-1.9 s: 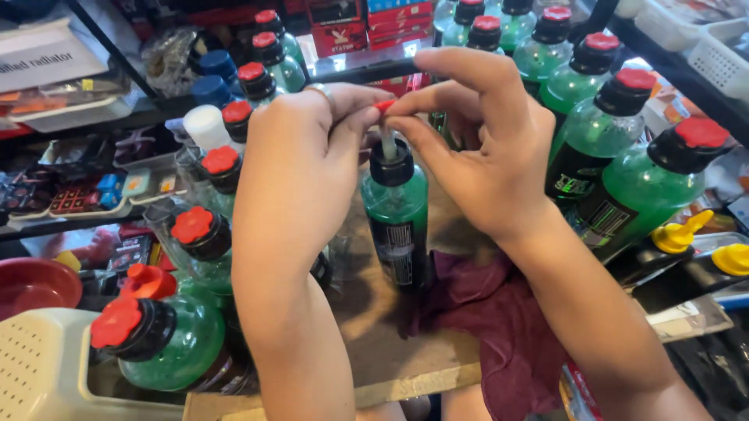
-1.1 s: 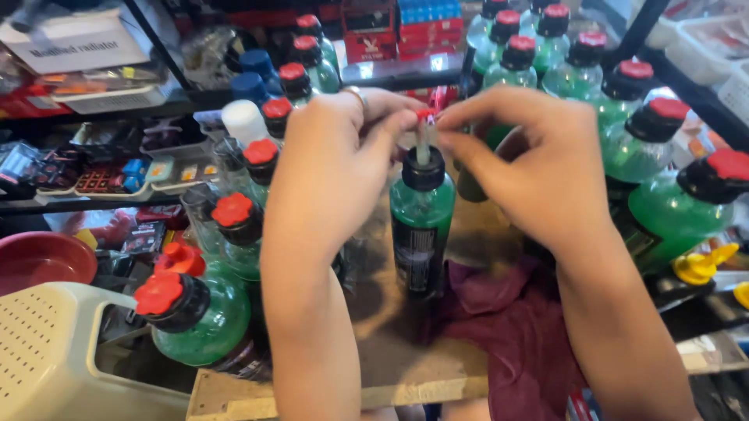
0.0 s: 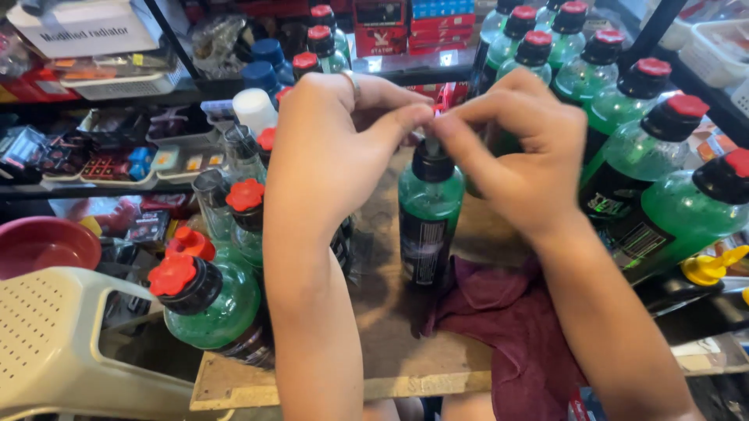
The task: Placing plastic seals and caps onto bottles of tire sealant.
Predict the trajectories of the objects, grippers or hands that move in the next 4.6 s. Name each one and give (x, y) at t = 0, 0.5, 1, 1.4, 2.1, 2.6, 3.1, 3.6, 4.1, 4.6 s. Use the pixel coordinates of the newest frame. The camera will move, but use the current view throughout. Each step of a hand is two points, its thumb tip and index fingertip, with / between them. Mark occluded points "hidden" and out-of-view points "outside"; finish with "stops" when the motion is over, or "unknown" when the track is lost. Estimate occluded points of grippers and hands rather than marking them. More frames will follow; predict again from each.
red flower-shaped cap with clear tube: (438, 112) (431, 105) (398, 107) (399, 101) (410, 119) (408, 120) (414, 115) (413, 115) (409, 117) (413, 112)
left hand: (431, 111)/(432, 111) (426, 111)/(438, 97) (396, 131)/(380, 93) (399, 117)/(398, 85) (397, 144)/(394, 101) (401, 135)/(399, 106) (406, 128)/(403, 100) (396, 120)/(407, 101) (407, 124)/(407, 108) (385, 109)/(399, 103)
right hand: (437, 115)/(447, 122) (436, 108)/(456, 75) (428, 117)/(421, 120) (413, 108)/(415, 107) (422, 124)/(424, 127) (429, 132)/(442, 147) (427, 125)/(444, 139) (425, 122)/(444, 132) (418, 123)/(440, 136) (415, 113)/(437, 128)

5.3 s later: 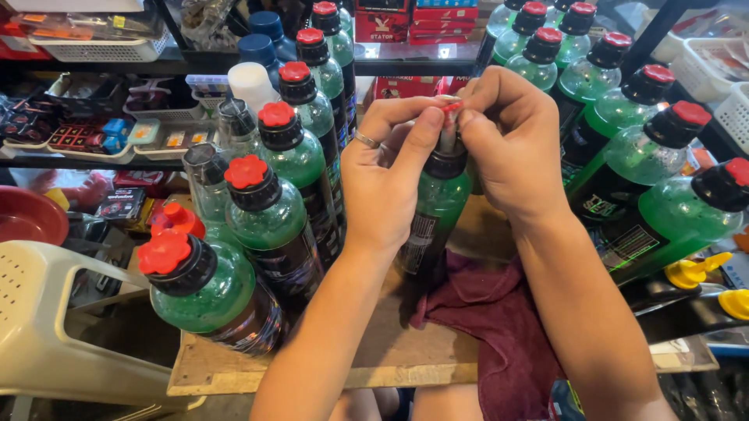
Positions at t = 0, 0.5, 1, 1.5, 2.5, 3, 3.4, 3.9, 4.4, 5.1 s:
red flower-shaped cap with clear tube: (451, 110) (434, 111) (445, 116) (438, 105) (436, 104) (432, 101) (433, 99) (437, 92) (445, 102) (449, 100)
left hand: (436, 119)/(439, 108) (420, 120)/(425, 111) (425, 122)/(436, 106) (439, 120)/(441, 97) (433, 114)/(435, 101) (432, 113)/(431, 93) (420, 125)/(419, 96) (436, 112)/(425, 112) (426, 111)/(433, 114) (375, 120)/(371, 115)
right hand: (460, 116)/(478, 128) (471, 115)/(488, 100) (456, 114)/(485, 76) (468, 110)/(509, 81) (454, 114)/(496, 98) (471, 127)/(497, 93) (494, 178)/(492, 173) (451, 205)/(428, 186) (453, 105)/(449, 96) (486, 87)/(480, 75)

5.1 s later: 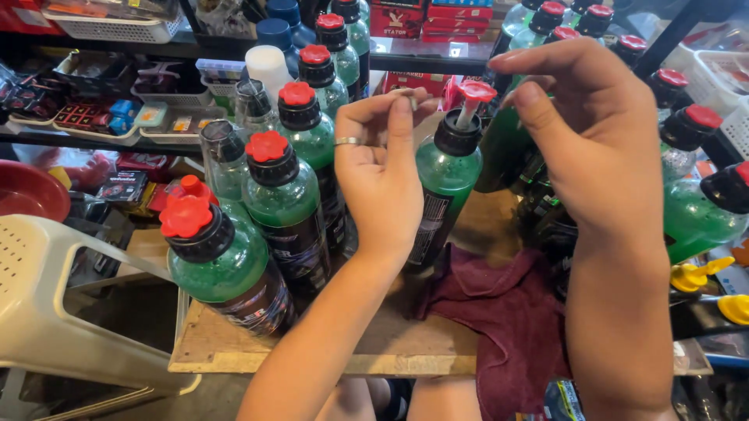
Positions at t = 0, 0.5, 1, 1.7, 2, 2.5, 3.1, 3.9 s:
red flower-shaped cap with clear tube: (475, 92) (475, 92) (480, 98) (480, 104) (467, 96) (454, 91) (458, 93) (458, 107)
left hand: (404, 108)/(400, 103) outside/(156, 415) unknown
right hand: (517, 81)/(512, 69) (483, 133)/(480, 117) (479, 121)/(476, 116) (477, 122)/(465, 121) (472, 114)/(463, 119) (470, 101)/(460, 105) (480, 103)/(493, 87) (470, 114)/(504, 45)

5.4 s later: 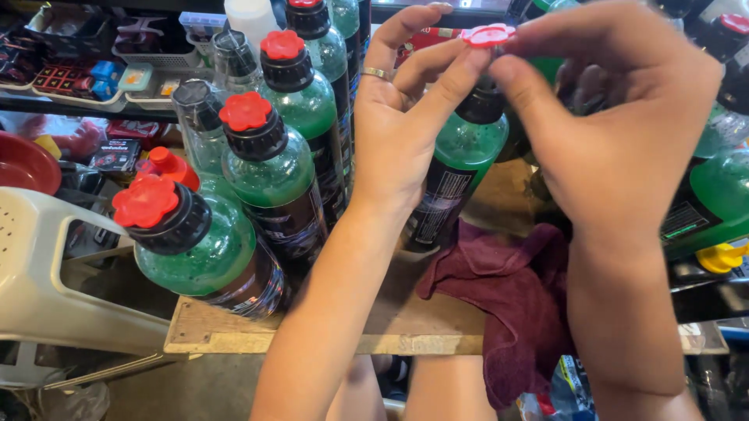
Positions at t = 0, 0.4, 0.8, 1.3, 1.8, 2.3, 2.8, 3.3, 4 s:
red flower-shaped cap with clear tube: (488, 36) (499, 41) (500, 44) (508, 45) (515, 49) (500, 39) (506, 39) (514, 44) (510, 44)
green tire sealant bottle with black label: (454, 175) (454, 175) (454, 175) (466, 179) (470, 177) (456, 173) (464, 181) stops
left hand: (478, 61)/(439, 17) (485, 67)/(434, 5) (488, 67)/(444, 7) (502, 71)/(464, 31) (508, 73)/(489, 47) (485, 64)/(436, 16) (490, 70)/(442, 39) (482, 62)/(423, 48) (486, 66)/(437, 39)
right hand: (501, 49)/(531, 37) (519, 62)/(511, 68) (525, 60)/(521, 74) (526, 70)/(524, 77) (529, 71)/(543, 87) (520, 48)/(523, 68) (535, 45)/(529, 58) (513, 69)/(514, 69) (511, 64)/(525, 86)

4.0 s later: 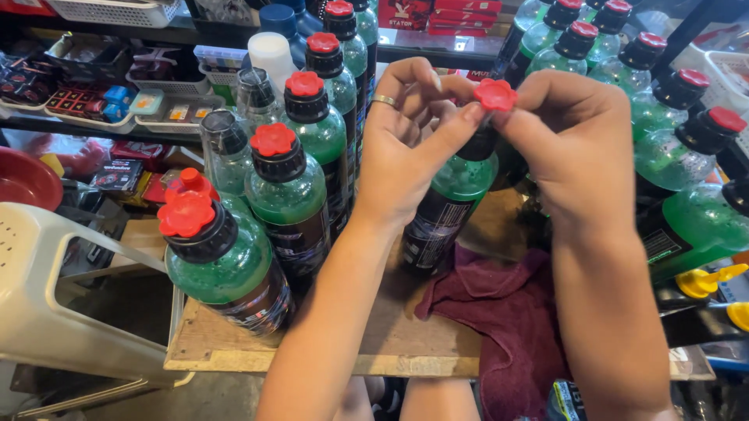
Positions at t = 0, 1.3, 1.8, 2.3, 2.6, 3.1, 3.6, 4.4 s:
red flower-shaped cap with clear tube: (495, 96) (497, 102) (496, 92) (504, 101) (514, 109) (501, 99) (498, 108) (489, 94)
left hand: (475, 113)/(435, 90) (496, 133)/(475, 99) (483, 112)/(449, 81) (482, 123)/(434, 97) (490, 127)/(438, 105) (469, 113)/(453, 85) (481, 128)/(489, 110) (480, 123)/(484, 114)
right hand: (496, 110)/(509, 129) (500, 108)/(512, 126) (506, 99)/(515, 119) (499, 96)/(512, 113) (523, 88)/(522, 92) (537, 112)/(537, 103) (297, 409)/(260, 400) (517, 98)/(505, 87)

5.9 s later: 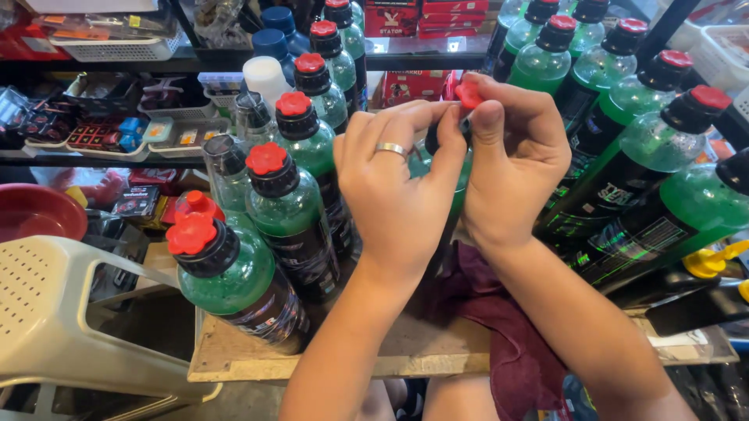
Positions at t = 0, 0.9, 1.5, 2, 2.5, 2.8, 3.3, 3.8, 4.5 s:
red flower-shaped cap with clear tube: (469, 95) (465, 99) (436, 110) (441, 120) (441, 120) (459, 99) (476, 102) (499, 80) (403, 95)
green tire sealant bottle with black label: (454, 205) (453, 189) (433, 219) (433, 219) (433, 219) (433, 219) (472, 214) (464, 193) (390, 164)
left hand: (451, 110)/(448, 113) (429, 104)/(435, 108) unknown
right hand: (487, 106)/(484, 94) (484, 111)/(482, 105) (427, 126)/(442, 112) (488, 89)/(479, 78) (485, 129)/(448, 91) (457, 116)/(453, 84) (496, 124)/(492, 113) (497, 98)/(503, 98) (406, 124)/(407, 104)

